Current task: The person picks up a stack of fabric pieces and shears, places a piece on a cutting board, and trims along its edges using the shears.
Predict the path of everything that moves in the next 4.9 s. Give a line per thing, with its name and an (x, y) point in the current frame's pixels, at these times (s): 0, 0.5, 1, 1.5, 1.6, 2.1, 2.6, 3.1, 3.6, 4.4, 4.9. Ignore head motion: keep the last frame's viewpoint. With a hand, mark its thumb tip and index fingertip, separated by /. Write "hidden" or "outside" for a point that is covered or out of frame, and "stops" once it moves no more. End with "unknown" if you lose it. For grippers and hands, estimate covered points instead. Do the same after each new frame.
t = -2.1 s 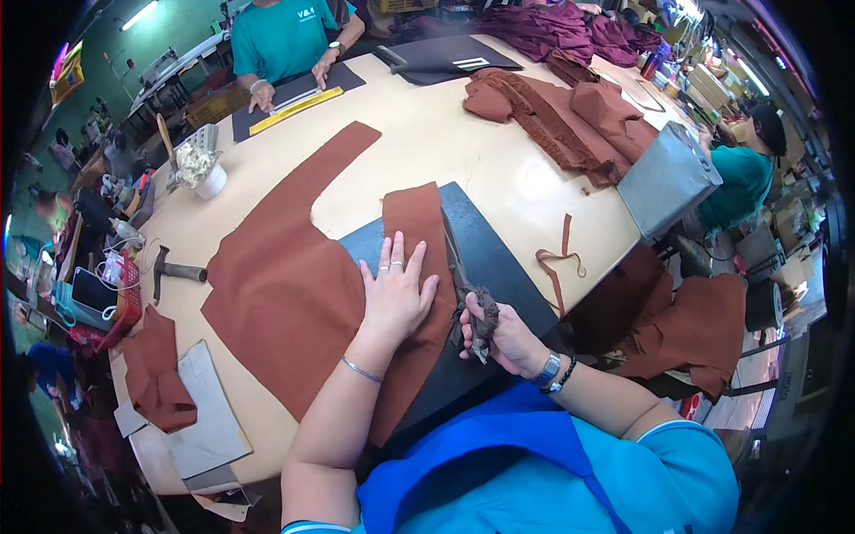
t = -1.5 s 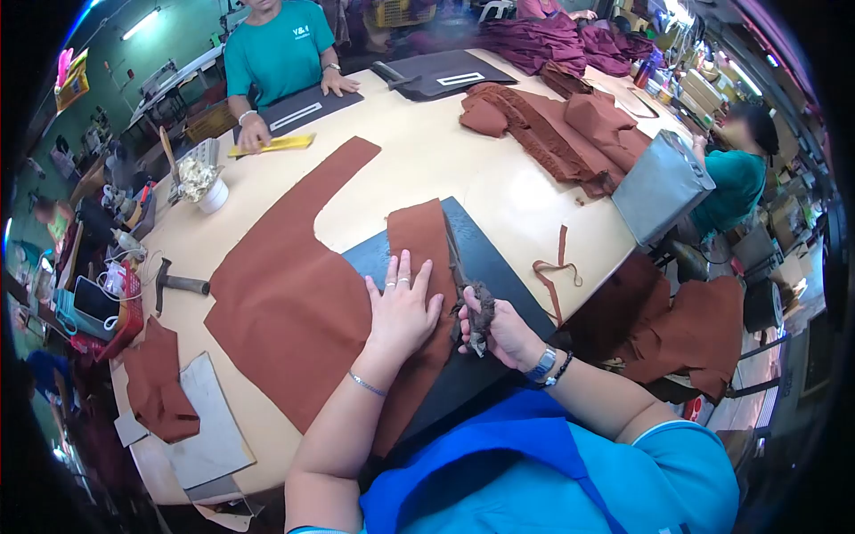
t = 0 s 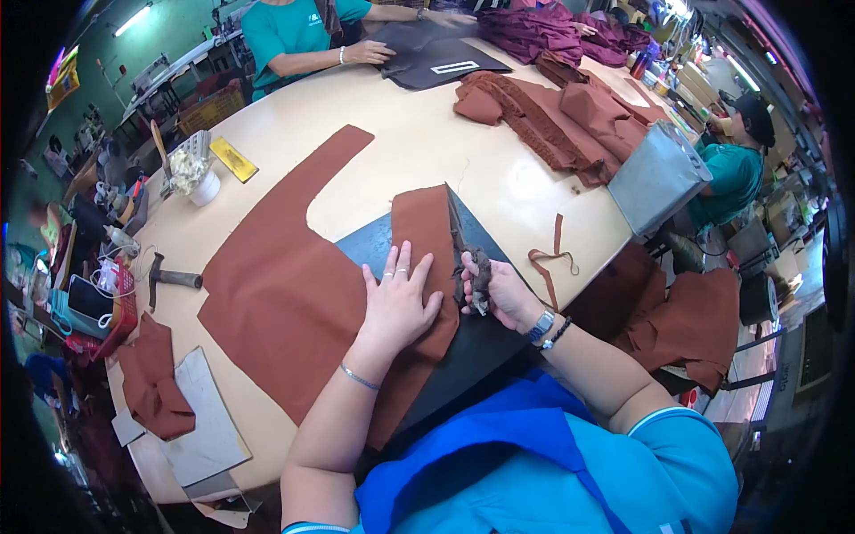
large rust-brown fabric piece with two straps: (291, 307) (294, 305) (320, 306) (313, 274) (316, 274) (339, 297) (339, 299) (339, 301) (348, 305) (360, 306) (374, 309)
large metal shears with wrapped handles: (466, 260) (471, 248) (535, 259) (524, 327) (527, 337) (507, 337) (506, 338) (510, 339) (513, 337) stops
left hand: (436, 295)/(426, 255) (434, 289)/(423, 252) (372, 370)/(372, 303) (401, 313)/(386, 260) (404, 321)/(397, 281) (447, 340)/(420, 291) unknown
right hand: (468, 253)/(466, 277) (478, 248)/(475, 266) (546, 264)/(535, 285) (549, 346)/(543, 364) (555, 354)/(547, 373) (535, 352)/(526, 375) (526, 364)/(524, 373) (527, 363)/(529, 373) (527, 360)/(529, 368) (523, 352)/(522, 361) (523, 353)/(523, 366)

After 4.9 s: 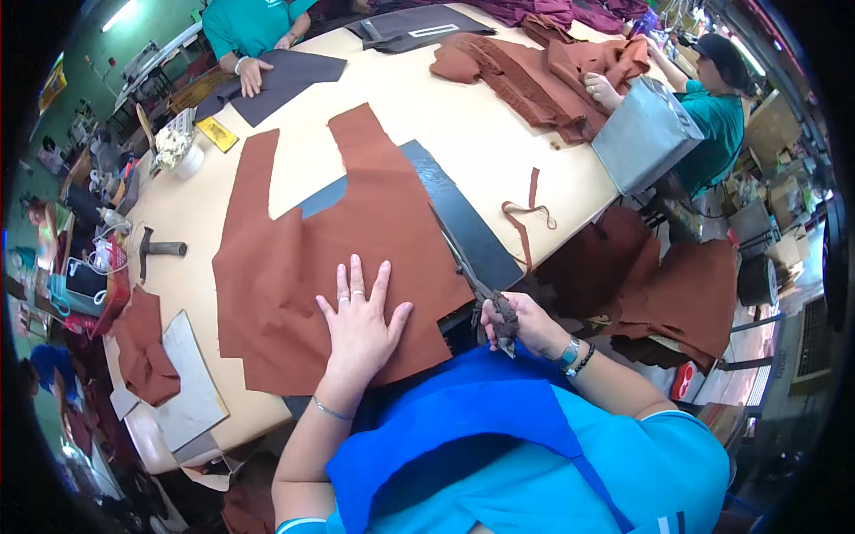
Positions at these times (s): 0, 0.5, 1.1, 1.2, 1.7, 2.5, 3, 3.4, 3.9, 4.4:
large rust-brown fabric piece with two straps: (334, 260) (342, 275) (347, 282) (348, 283) (349, 287) (351, 293) (343, 269) (292, 211) (259, 227) (250, 242)
large metal shears with wrapped handles: (476, 283) (480, 285) (480, 286) (480, 286) (480, 284) (481, 280) (524, 235) (540, 239) (489, 303) (461, 323)
right hand: (485, 306)/(487, 321) (487, 306)/(488, 320) (487, 305)/(485, 319) (487, 306)/(484, 319) (488, 297)/(486, 318) (486, 297)/(484, 310) (530, 268)/(521, 278) (543, 272)/(539, 277) (511, 336)/(518, 337) (497, 349)/(501, 350)

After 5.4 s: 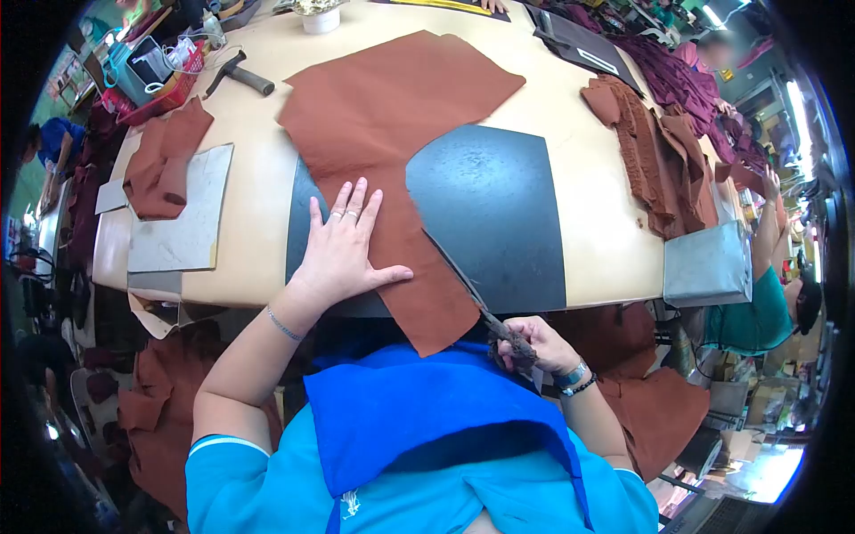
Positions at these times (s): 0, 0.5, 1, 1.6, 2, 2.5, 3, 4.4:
large rust-brown fabric piece with two straps: (371, 147) (377, 149) (383, 152) (392, 152) (391, 151) (389, 162) stops

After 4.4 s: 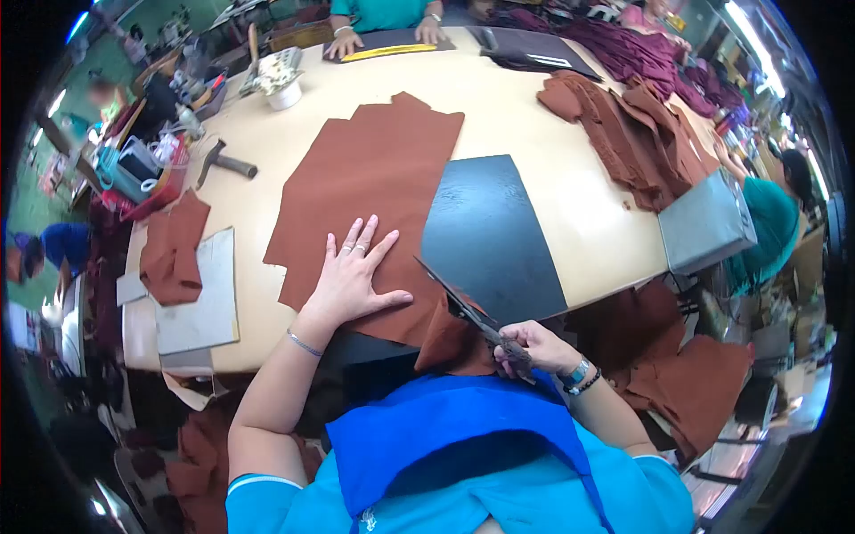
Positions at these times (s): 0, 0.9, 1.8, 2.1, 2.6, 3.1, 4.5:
large rust-brown fabric piece with two straps: (367, 220) hidden hidden hidden hidden (364, 262) (374, 262)

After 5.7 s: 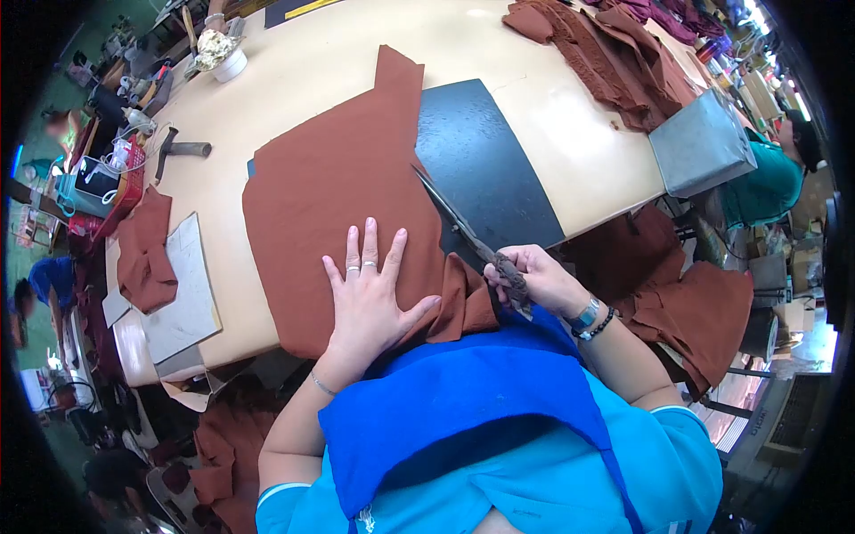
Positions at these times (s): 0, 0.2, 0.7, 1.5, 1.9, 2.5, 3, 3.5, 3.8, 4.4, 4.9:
large rust-brown fabric piece with two straps: (347, 220) (352, 220) (360, 220) (372, 220) (368, 212) (361, 230) (365, 236) (367, 240) stops
large metal shears with wrapped handles: (478, 246) (478, 242) (477, 239) (487, 251) (482, 246) (485, 243) (488, 246) (491, 251) (497, 253) (500, 260) (502, 261)
right hand: (487, 271)/(496, 283) (487, 266)/(488, 275) (489, 268)/(492, 277) (494, 275)/(502, 289) (493, 277)/(500, 289) (503, 273)/(508, 283) (507, 268)/(511, 284) (510, 268)/(513, 289) (519, 269)/(521, 293) (518, 290)/(524, 299) (524, 288)/(528, 302)

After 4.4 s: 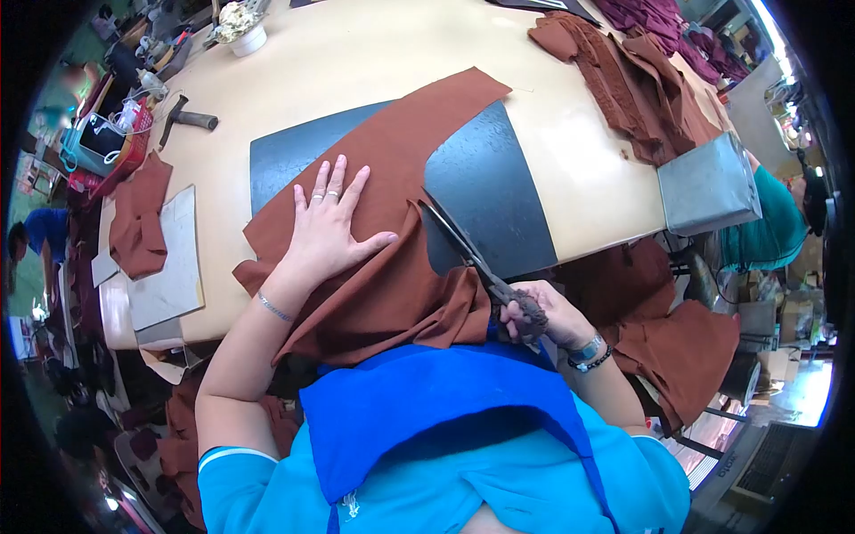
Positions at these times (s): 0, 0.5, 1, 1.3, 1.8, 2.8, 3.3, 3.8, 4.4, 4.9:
large rust-brown fabric piece with two straps: (363, 247) (361, 243) (361, 243) (361, 243) (372, 244) (375, 254) (379, 254) (394, 257) (403, 257) (401, 248)
left hand: (387, 239)/(363, 170) (418, 304)/(429, 248) (419, 319)/(432, 264) (418, 318)/(430, 264) (396, 247)/(392, 185) (406, 237)/(389, 190) (394, 222)/(400, 160) (404, 234)/(397, 171) (417, 235)/(401, 178) (415, 213)/(411, 155)
right hand: (504, 310)/(509, 319) (510, 309)/(513, 324) (504, 309)/(510, 318) (501, 309)/(504, 316) (489, 315)/(496, 325) (481, 305)/(489, 318) (480, 297)/(489, 314) (481, 294)/(485, 309) (485, 298)/(491, 311) (489, 290)/(491, 306)

